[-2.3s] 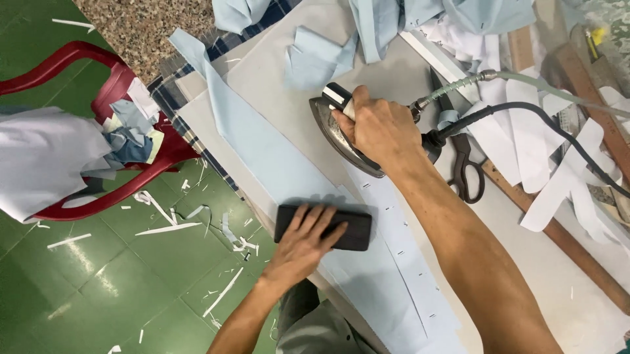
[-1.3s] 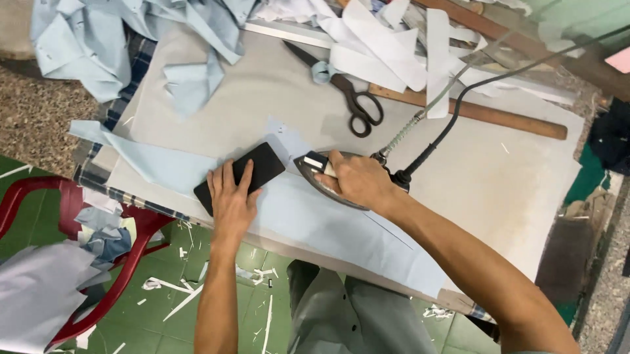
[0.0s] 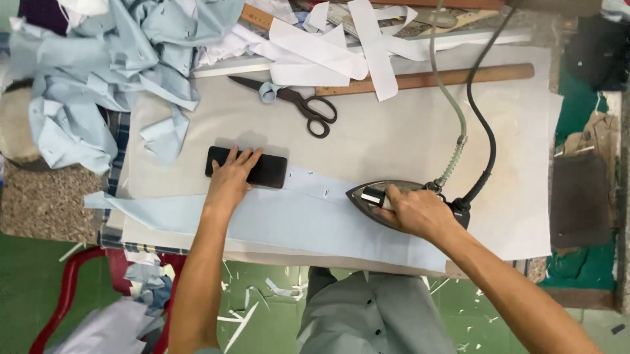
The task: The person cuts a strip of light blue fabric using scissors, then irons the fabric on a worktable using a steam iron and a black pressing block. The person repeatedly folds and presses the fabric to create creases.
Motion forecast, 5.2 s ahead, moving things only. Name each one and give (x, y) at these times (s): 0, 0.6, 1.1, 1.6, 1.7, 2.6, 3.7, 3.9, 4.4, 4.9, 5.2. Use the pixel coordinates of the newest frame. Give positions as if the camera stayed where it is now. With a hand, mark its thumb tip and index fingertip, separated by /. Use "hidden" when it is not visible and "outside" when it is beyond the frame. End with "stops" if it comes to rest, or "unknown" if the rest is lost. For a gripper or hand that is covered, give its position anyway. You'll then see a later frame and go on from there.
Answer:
steam iron: (396, 205) (390, 206) (436, 222) (588, 207) (578, 202) stops
black pressing block: (246, 167) (247, 167) (337, 196) (443, 159) (449, 140) stops
blue collar piece with white interfacing: (330, 189) (330, 189) (330, 189) (330, 189) (330, 189) (330, 189) (330, 189) (324, 187) (335, 184) (292, 181) (296, 151)
left hand: (248, 188)/(262, 151) (251, 190)/(263, 154) (344, 217)/(362, 186) (453, 199)/(464, 181) (433, 221)/(436, 212) (255, 219)/(242, 194) (373, 231)/(376, 214) (370, 210)/(376, 199) (322, 180)/(320, 183) (212, 165)/(213, 162) (193, 147)/(179, 146)
right hand: (378, 213)/(395, 200) (377, 218)/(392, 203) (435, 228)/(449, 221) (625, 182)/outside (607, 199)/outside (381, 250)/(398, 227) (383, 236)/(397, 219) (388, 241)/(400, 222) (398, 238)/(413, 203) (369, 196)/(367, 177) (382, 130)/(385, 114)

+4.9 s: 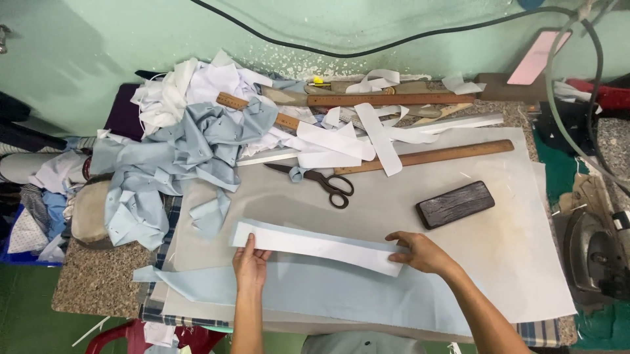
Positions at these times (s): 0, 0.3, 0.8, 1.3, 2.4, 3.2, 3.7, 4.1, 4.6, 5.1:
blue collar piece with white interfacing: (320, 247) (322, 220) stops
long white interfacing strip: (411, 137) (411, 137) (411, 137) (393, 125) (387, 272) (399, 283) (379, 267) (371, 275) (372, 270) (372, 270)
short white rounded interfacing piece: (378, 139) (378, 139) (357, 148) (366, 156) stops
left hand: (252, 235)/(252, 233) (237, 221)/(223, 220) (303, 213)/(291, 199) (345, 210)/(340, 196) (337, 248)/(352, 238) (389, 312)/(390, 314) (289, 269)/(290, 270) (289, 268)/(286, 276) (267, 272)/(263, 284) (321, 299)/(309, 277)
right hand: (392, 258)/(388, 240) (395, 199)/(396, 185) (374, 161)/(365, 143) (407, 112)/(409, 114) (431, 301)/(431, 274) (416, 263)/(407, 261) (461, 278)/(457, 273) (456, 285)/(462, 276) (478, 288)/(495, 278) (459, 307)/(470, 295)

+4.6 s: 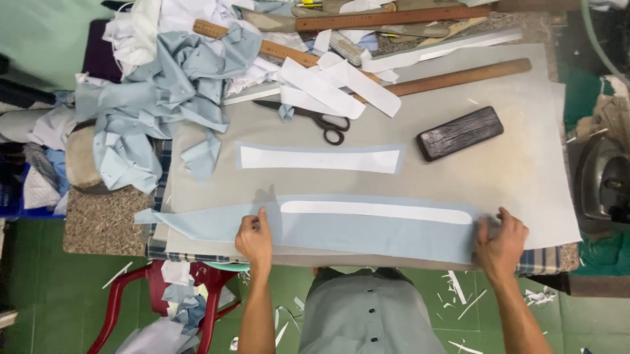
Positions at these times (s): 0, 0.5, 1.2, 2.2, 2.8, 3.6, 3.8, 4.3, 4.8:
steam iron: (605, 182) (605, 182) (605, 182) (605, 182) (619, 185) (463, 213) stops
long light blue fabric strip: (325, 229) (318, 230) (304, 228) stops
left hand: (263, 211)/(261, 223) (318, 235)/(306, 214) (334, 230)/(321, 207) (388, 259)/(391, 231) (465, 238)/(451, 210) (401, 231)/(384, 207) (390, 230)/(375, 206) (432, 175)/(427, 150) (362, 173)/(352, 161)
right hand: (480, 219)/(499, 209) (459, 238)/(471, 226) (440, 235)/(451, 213) (623, 210)/outside outside (459, 223)/(451, 198) (453, 226)/(449, 201) (449, 223)/(455, 206) (450, 223)/(453, 206)

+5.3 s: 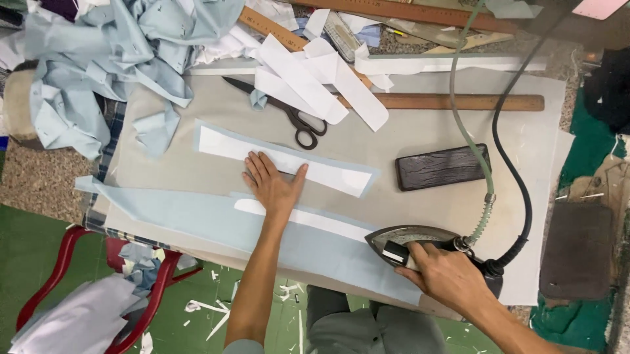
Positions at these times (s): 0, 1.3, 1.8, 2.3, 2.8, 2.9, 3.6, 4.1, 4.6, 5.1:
steam iron: (423, 256) (422, 257) (420, 257) (422, 258) (427, 255) (436, 257) (515, 239) (517, 241) (422, 216) (348, 235)
black pressing block: (443, 167) (443, 167) (443, 167) (443, 167) (386, 179) (353, 201) (429, 261) (423, 267) stops
blue collar piece with white interfacing: (283, 159) (255, 141) (247, 158) (251, 88) stops
left hand: (305, 164)/(256, 153) (287, 159)/(276, 132) (288, 174)/(280, 172) (389, 145)/(387, 111) (376, 208)/(373, 180) (348, 230)/(341, 202) (430, 287)/(416, 268) (359, 267)/(345, 235) (321, 249)/(306, 217) (307, 241)/(294, 210)
right hand: (398, 271)/(417, 254) (399, 273)/(417, 257) (396, 274)/(414, 256) (397, 268)/(418, 259) (409, 269)/(418, 254) (417, 272)/(425, 256) (521, 270)/(552, 233) (532, 256)/(548, 223) (427, 239)/(429, 197) (338, 252)/(344, 220)

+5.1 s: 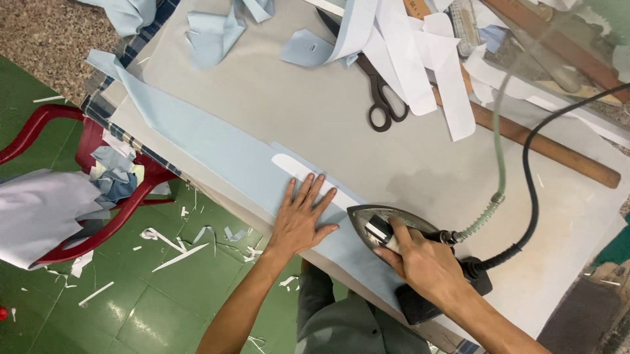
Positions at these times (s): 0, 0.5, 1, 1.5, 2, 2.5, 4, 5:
steam iron: (399, 239) (399, 239) (407, 244) (400, 237) (361, 207) (361, 209) (309, 181) (280, 165)
black pressing block: (441, 295) (441, 295) (441, 295) (441, 295) (441, 295) (441, 295) (439, 286) (391, 238)
left hand: (339, 225)/(336, 188) (238, 181)/(213, 169) (310, 205)/(302, 180) (314, 208)/(312, 176) (312, 206)/(310, 174) (257, 181)/(241, 159) (467, 309)/(467, 274) (414, 271)/(425, 235)
right hand: (378, 252)/(393, 220) (368, 263)/(385, 233) (419, 305)/(410, 288) (379, 251)/(393, 221) (341, 213)/(365, 198) (349, 221)/(359, 192) (282, 167)/(296, 154) (257, 157)/(280, 139)

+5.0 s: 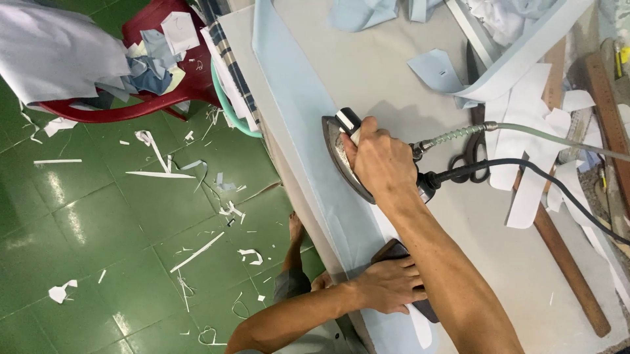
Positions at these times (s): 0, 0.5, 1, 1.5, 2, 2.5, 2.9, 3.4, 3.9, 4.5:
steam iron: (362, 157) (369, 175) (373, 185) (377, 187) (370, 166) (358, 148) (360, 152) (373, 185) (365, 167) (359, 155)
black pressing block: (406, 275) (406, 274) (412, 294) (413, 291) (406, 275) (408, 277) (407, 279) (401, 270) stops
left hand: (409, 315)/(441, 290) (417, 318)/(437, 293) (401, 302)/(400, 270) (401, 299)/(399, 262) (418, 323)/(433, 286) (413, 320)/(438, 282) (414, 316)/(439, 286) (416, 316)/(430, 285) stops
right hand: (343, 137)/(372, 134) (351, 146)/(375, 147) (361, 162)/(376, 150) (352, 162)/(376, 156) (347, 146)/(374, 147) (339, 126)/(369, 123) (344, 125)/(369, 127) (349, 163)/(378, 163) (346, 142)/(373, 145) (343, 132)/(370, 135)

